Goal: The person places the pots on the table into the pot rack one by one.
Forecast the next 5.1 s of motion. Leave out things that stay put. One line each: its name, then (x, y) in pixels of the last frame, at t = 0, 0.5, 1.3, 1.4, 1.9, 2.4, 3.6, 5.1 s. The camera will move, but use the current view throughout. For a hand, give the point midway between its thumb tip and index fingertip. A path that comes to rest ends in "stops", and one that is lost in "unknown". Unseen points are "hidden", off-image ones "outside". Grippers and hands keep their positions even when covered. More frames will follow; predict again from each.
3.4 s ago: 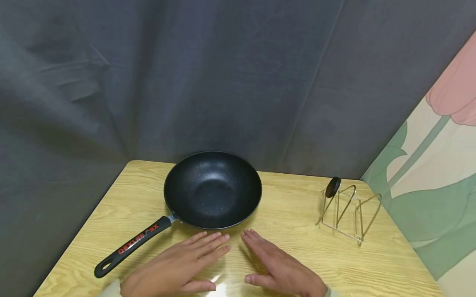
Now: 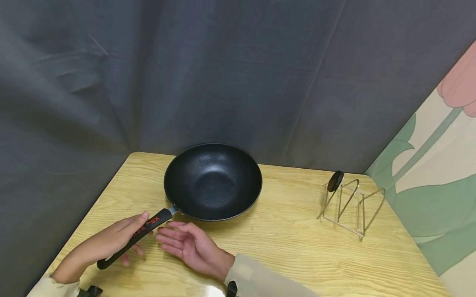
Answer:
black wok with long handle: (213, 183) (213, 183) (212, 183) (213, 183) (213, 183) (212, 183) (215, 179) (230, 156)
left hand: (155, 219) (154, 220) (159, 246) (161, 246) (167, 248) (170, 254) (186, 260) (204, 247)
right hand: (177, 225) (171, 220) (174, 211) (175, 211) (178, 213) (179, 218) (184, 220) (201, 208)

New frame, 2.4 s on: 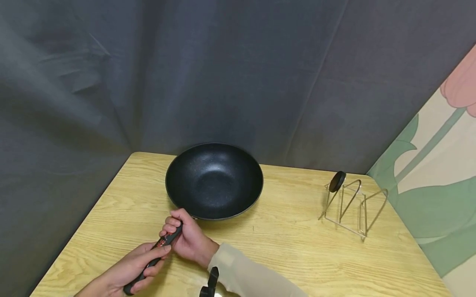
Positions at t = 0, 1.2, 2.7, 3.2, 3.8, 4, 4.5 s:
black wok with long handle: (213, 183) (216, 179) (231, 156) (241, 148) (254, 137) (260, 132) (273, 127)
left hand: (171, 254) (187, 260) (206, 247) (214, 240) (228, 231) (232, 229) (243, 226)
right hand: (180, 218) (185, 221) (202, 208) (210, 203) (223, 195) (227, 192) (238, 189)

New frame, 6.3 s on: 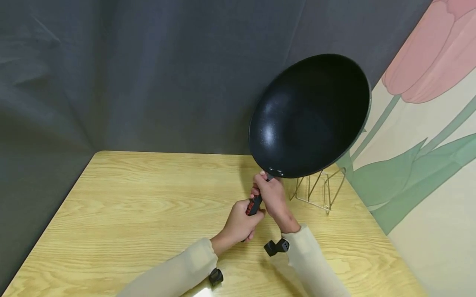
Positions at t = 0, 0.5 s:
left hand: (268, 214) (278, 215)

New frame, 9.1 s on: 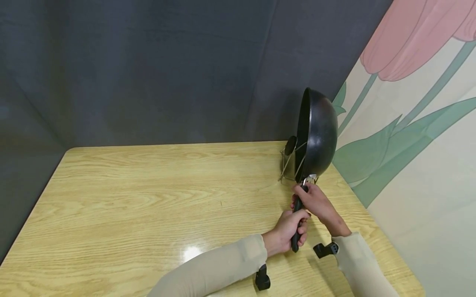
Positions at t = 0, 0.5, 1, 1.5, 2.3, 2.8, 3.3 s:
left hand: (312, 220) (314, 219) (315, 213) (311, 207) (291, 194) (270, 192) (255, 194)
right hand: (298, 192) (299, 191) (299, 190) (305, 191) (309, 185) (287, 186) (264, 196)

